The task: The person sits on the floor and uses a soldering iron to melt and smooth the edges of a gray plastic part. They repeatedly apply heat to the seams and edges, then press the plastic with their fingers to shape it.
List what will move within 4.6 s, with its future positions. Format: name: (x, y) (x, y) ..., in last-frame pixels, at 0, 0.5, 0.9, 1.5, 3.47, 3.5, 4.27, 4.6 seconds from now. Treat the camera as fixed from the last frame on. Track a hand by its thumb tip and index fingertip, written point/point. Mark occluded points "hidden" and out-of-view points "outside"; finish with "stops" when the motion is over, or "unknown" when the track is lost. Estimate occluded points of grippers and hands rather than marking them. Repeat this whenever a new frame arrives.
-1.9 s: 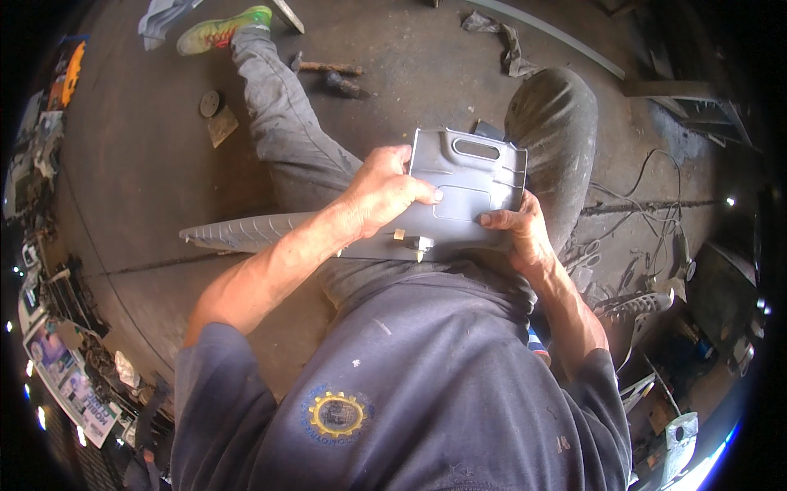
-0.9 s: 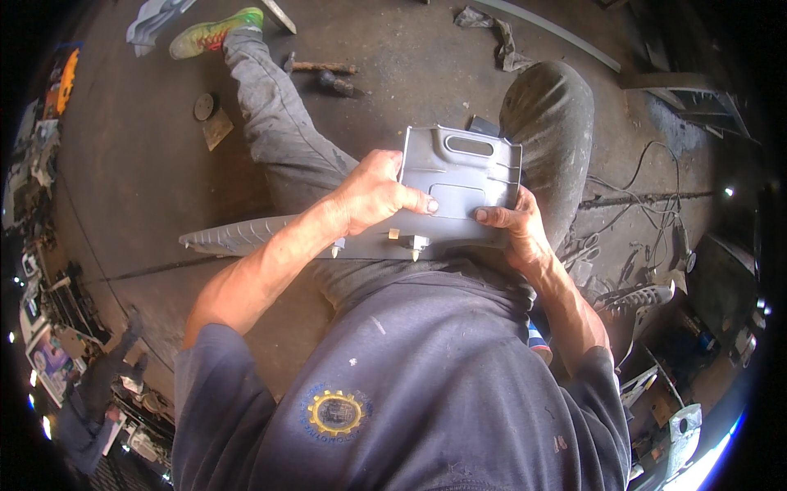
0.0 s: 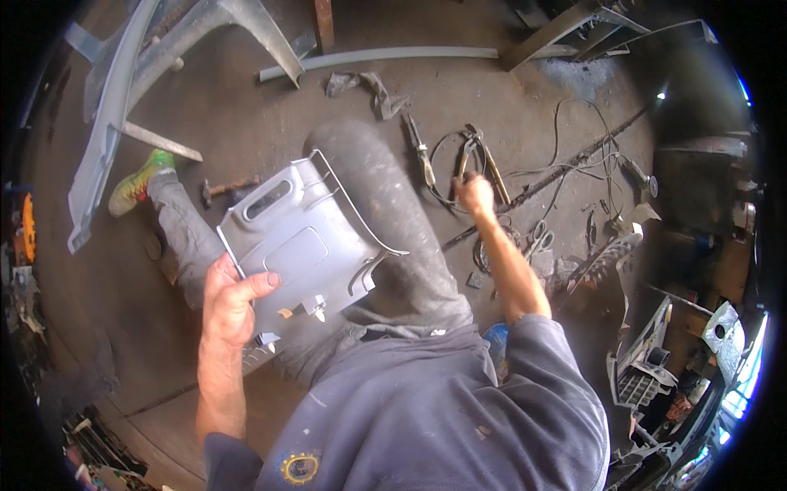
gray plastic trim panel: (295, 273) (276, 226) (283, 221) (286, 221) (287, 229) (287, 229) (286, 223) (289, 220)
soldering iron: (422, 151) (447, 131) (439, 219) (381, 235) (374, 245) (373, 245) (376, 235) (377, 232)
left hand: (273, 281)/(268, 236) (265, 208)/(256, 171) (271, 199)/(263, 171) (274, 201)/(262, 178) (272, 207)/(264, 184) (272, 207)/(263, 183) (271, 200)/(264, 178) (273, 199)/(264, 177)
right hand: (452, 179)/(463, 176) (448, 143)/(451, 142) (454, 234)/(452, 205) (407, 246)/(402, 224) (395, 256)/(397, 233) (395, 256)/(396, 234) (398, 248)/(397, 226) (399, 243)/(397, 224)

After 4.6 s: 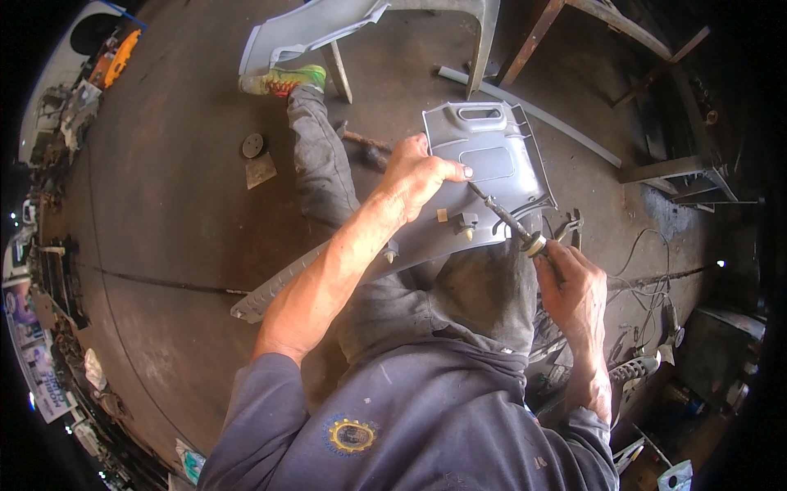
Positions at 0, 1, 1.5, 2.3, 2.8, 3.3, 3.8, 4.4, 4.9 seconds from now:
soldering iron: (534, 244) (545, 221) hidden hidden hidden hidden hidden hidden hidden
left hand: (464, 173)/(457, 151) (463, 189)/(461, 154) (460, 186)/(456, 158) (460, 189)/(458, 160) (462, 182)/(457, 158) (460, 183)/(458, 159) (459, 180)/(456, 161) (460, 181)/(458, 158) (462, 189)/(456, 158)
right hand: (541, 261)/(546, 247) (539, 227)/(543, 228) (565, 170)/(572, 156) (508, 190)/(498, 146) stops

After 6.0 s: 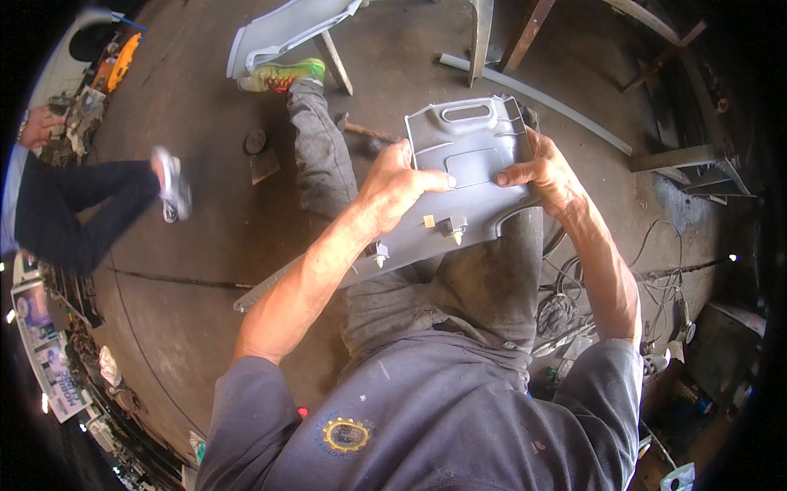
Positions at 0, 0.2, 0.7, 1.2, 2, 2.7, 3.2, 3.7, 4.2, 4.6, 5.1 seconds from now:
gray plastic trim panel: (445, 199) (445, 199) (445, 200) (443, 214) (444, 211) (445, 214) (445, 214) (445, 213) (443, 220) stops
soldering iron: hidden hidden hidden (531, 200) (561, 248) (540, 251) (541, 248) (557, 250) (521, 296) (516, 292) (515, 293)
left hand: (450, 185)/(451, 152) (452, 187)/(451, 151) (450, 184)/(452, 156) (448, 204)/(446, 164) (447, 193)/(448, 167) (448, 195)/(451, 169) (451, 190)/(447, 172) (449, 191)/(448, 169) (448, 194)/(452, 177) (450, 195)/(449, 182) (451, 199)/(452, 184)
right hand: (500, 180)/(496, 139) (499, 180)/(495, 137) (505, 175)/(499, 127) (513, 211)/(525, 215) (576, 275)/(579, 249) (560, 270)/(556, 248) (558, 265)/(555, 244) (570, 270)/(569, 244) (522, 318)/(531, 296) stops

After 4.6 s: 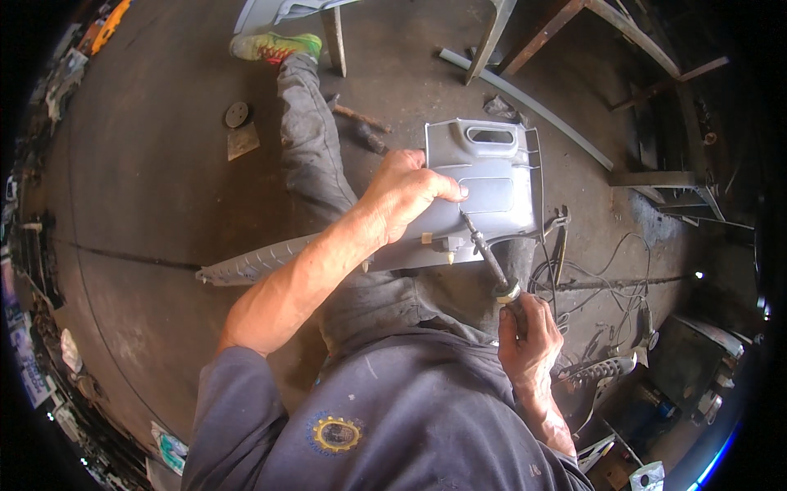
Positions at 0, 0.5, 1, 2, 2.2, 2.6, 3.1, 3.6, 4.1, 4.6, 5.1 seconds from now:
gray plastic trim panel: (448, 218) (448, 221) (448, 221) (440, 218) (446, 199) (426, 206) (430, 202) (424, 204) stops
soldering iron: (508, 293) (509, 295) (509, 297) (605, 252) (561, 221) (518, 204) hidden hidden hidden hidden hidden
left hand: (461, 193)/(457, 180) (460, 197)/(459, 182) (459, 200)/(460, 183) (446, 200)/(453, 173) (430, 180)/(430, 148) (432, 191)/(429, 166) (435, 181)/(436, 162) (432, 186)/(431, 162) (430, 186)/(431, 160) (429, 192)/(430, 166) (429, 195)/(426, 161)
right hand: (508, 314)/(521, 294) (513, 319)/(526, 297) (513, 321)/(524, 299) (592, 263)/(592, 257) (546, 216)/(543, 219) (530, 182)/(540, 182) (490, 186)/(475, 133) (482, 189)/(472, 136) (479, 189)/(469, 130) (480, 191)/(468, 132) (475, 187)/(469, 129)

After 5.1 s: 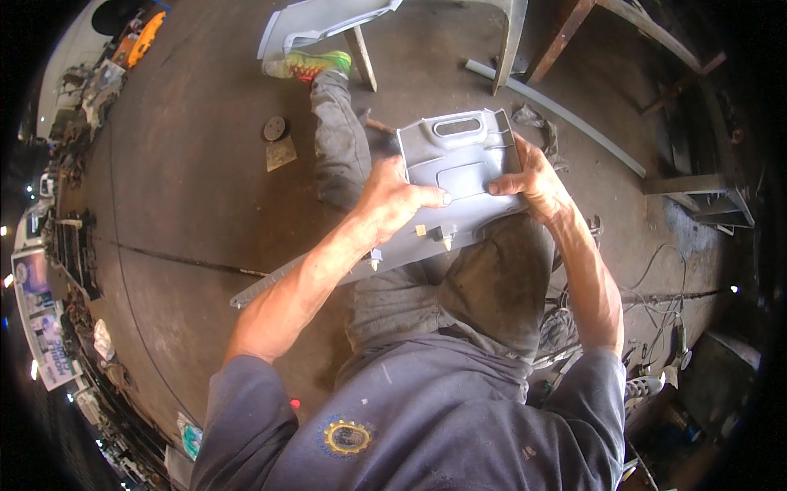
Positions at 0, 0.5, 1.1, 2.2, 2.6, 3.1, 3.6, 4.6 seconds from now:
soldering iron: hidden hidden hidden (543, 213) (559, 211) (544, 247) (538, 234) (538, 225)
left hand: (444, 201)/(443, 169) (447, 211)/(449, 176) (449, 211)/(452, 175) (430, 200)/(428, 160) (435, 196)/(436, 166) (444, 188)/(443, 170) (444, 187)/(446, 170) (446, 194)/(448, 177)
right hand: (489, 193)/(486, 137) (483, 178)/(481, 126) (482, 180)/(486, 123) (544, 217)/(556, 224) (552, 214)/(552, 216) (554, 269)/(558, 245) (557, 252)/(561, 236) (556, 245)/(554, 226)

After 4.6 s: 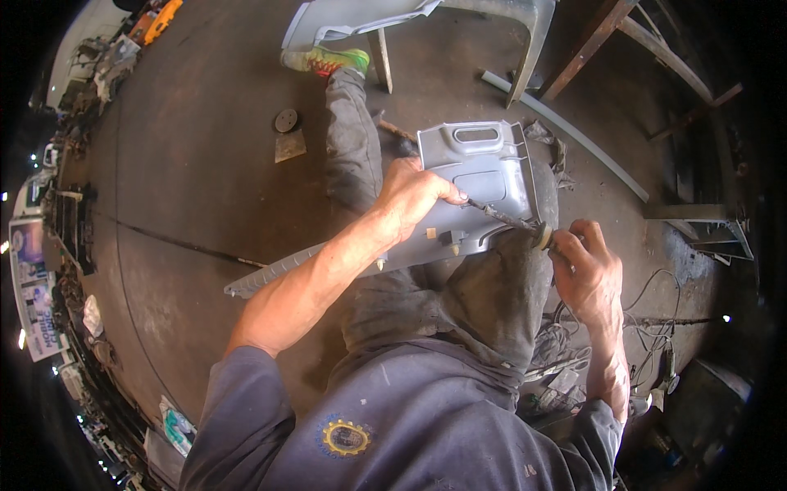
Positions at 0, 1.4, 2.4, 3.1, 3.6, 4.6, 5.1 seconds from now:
gray plastic trim panel: (449, 214) hidden (449, 207) (449, 208) (449, 208) (486, 207) (484, 212)
soldering iron: (542, 236) (543, 234) (507, 282) (506, 276) (569, 269) (616, 189) (594, 174)
right hand: (558, 257)/(558, 237) (560, 253)/(559, 237) (517, 291)/(508, 286) (512, 291)/(514, 281) (577, 277)/(561, 272) (583, 202)/(587, 194) (561, 197)/(566, 171)

